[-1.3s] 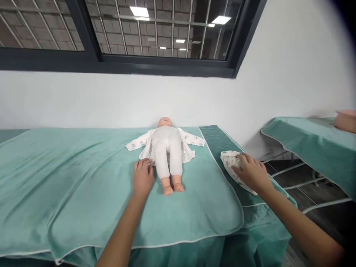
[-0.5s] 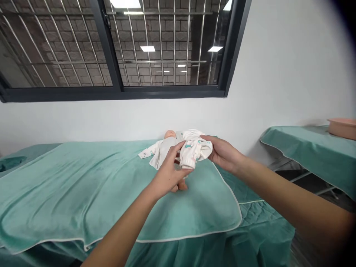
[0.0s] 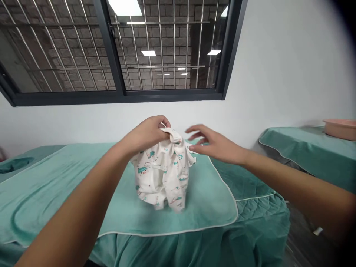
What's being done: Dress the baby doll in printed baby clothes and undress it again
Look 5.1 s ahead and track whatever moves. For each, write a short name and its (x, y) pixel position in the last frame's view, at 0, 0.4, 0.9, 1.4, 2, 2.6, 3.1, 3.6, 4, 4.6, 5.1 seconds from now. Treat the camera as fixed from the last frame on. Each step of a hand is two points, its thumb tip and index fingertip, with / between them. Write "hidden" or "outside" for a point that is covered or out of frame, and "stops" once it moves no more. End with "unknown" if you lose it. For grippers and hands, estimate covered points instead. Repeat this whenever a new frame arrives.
white printed baby pants: (164, 169) (158, 172) (173, 174) (168, 178) (189, 191) (179, 177) (175, 182) (173, 179) (174, 183) (180, 196) (179, 190)
left hand: (169, 138)/(171, 132) (163, 142)/(170, 134) (165, 158)/(169, 144) (157, 147)/(163, 143) (176, 174)/(179, 171) (178, 170)/(178, 172) (172, 158)/(179, 155) (174, 159)/(178, 155) (172, 163)/(175, 157) (181, 179)/(181, 178) (185, 173)/(185, 173)
right hand: (191, 149)/(186, 138) (170, 155)/(166, 143) (179, 136)/(173, 136) (179, 152)/(176, 148) (189, 147)/(192, 148) (185, 146)/(184, 149) (178, 160)/(174, 161) (176, 165)/(172, 163) (180, 157)/(175, 156) (187, 178)/(186, 176) (190, 173)/(187, 173)

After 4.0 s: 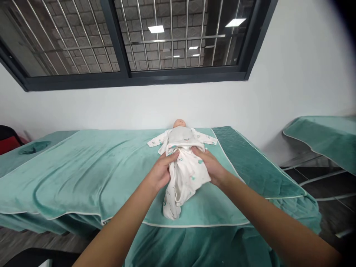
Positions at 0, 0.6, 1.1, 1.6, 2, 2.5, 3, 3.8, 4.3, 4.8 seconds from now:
white printed baby pants: (184, 177) (188, 188) (189, 183) (188, 175) (191, 171) (187, 168) (183, 165) (184, 164) stops
left hand: (182, 153)/(185, 147) (190, 170)/(190, 170) (196, 165)/(195, 165) (192, 157)/(191, 156) (194, 159)/(195, 145) (184, 145)/(186, 137) (181, 145)/(180, 147) (180, 149)/(177, 147) (182, 150)/(180, 144) (178, 149)/(175, 142)
right hand: (192, 148)/(185, 145) (197, 170)/(195, 168) (202, 165)/(197, 164) (203, 161)/(200, 158) (202, 151)/(199, 151) (199, 146)/(198, 147) (181, 150)/(181, 147) (182, 148)/(184, 146) (184, 142)/(185, 144) (182, 152)/(181, 150)

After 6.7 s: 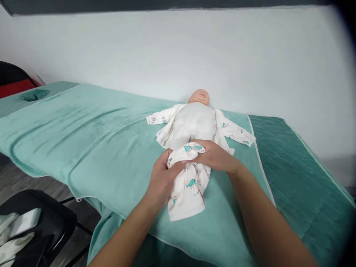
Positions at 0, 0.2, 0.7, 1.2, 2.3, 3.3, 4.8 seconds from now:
white printed baby pants: (189, 178) (190, 187) (193, 199) (187, 196) (179, 182) (184, 165) (182, 167)
left hand: (187, 159)/(181, 162) (185, 169)/(182, 171) (176, 203)/(177, 204) (170, 195)/(169, 197) (160, 160)/(156, 163) (164, 150)/(163, 151) (167, 145)/(172, 143)
right hand: (188, 160)/(184, 154) (190, 161)/(188, 158) (190, 170)/(187, 170) (187, 169)/(184, 170) (181, 167)/(185, 168) (186, 146)/(186, 150) (197, 140)/(199, 142)

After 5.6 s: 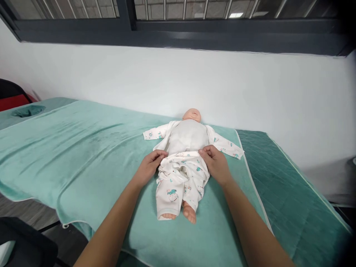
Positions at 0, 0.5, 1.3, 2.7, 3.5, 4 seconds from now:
white printed baby pants: (181, 182) (184, 183) (181, 173) (184, 176) stops
left hand: (165, 155)/(167, 157) (169, 164)/(169, 163) (169, 133)/(168, 134) (172, 139)/(170, 142) (173, 139)/(171, 140) (172, 142)/(173, 141)
right hand: (200, 150)/(203, 155) (202, 148)/(204, 153) (206, 145)/(207, 150) (208, 147)/(211, 147) (204, 148)/(206, 142) (202, 150)/(205, 146)

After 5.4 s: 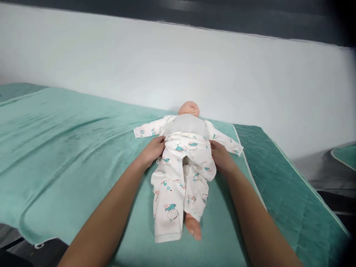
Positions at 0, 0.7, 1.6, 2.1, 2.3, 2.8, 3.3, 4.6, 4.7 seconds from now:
left hand: (173, 144)/(172, 144) (174, 147)/(176, 138) (167, 139)/(169, 137) (167, 136)/(169, 133) (172, 137)/(174, 135) (169, 135)/(172, 136) (168, 134)/(171, 136) (168, 131)/(171, 135) (169, 130)/(171, 134)
right hand: (202, 149)/(201, 144) (205, 146)/(201, 139) (209, 139)/(209, 140) (202, 143)/(204, 139) (201, 144)/(204, 141) stops

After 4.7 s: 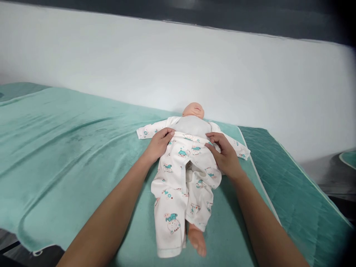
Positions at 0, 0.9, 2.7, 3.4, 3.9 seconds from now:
white printed baby pants: (185, 187) (185, 182) (185, 173) stops
left hand: (175, 132)/(176, 136) (178, 128)/(177, 132) (182, 118)/(180, 122) (182, 118)/(185, 116) (178, 122)/(186, 119)
right hand: (208, 144)/(211, 146) (208, 133)/(210, 136) (204, 123)/(202, 129) (203, 121)/(201, 121) (208, 127)/(202, 123)

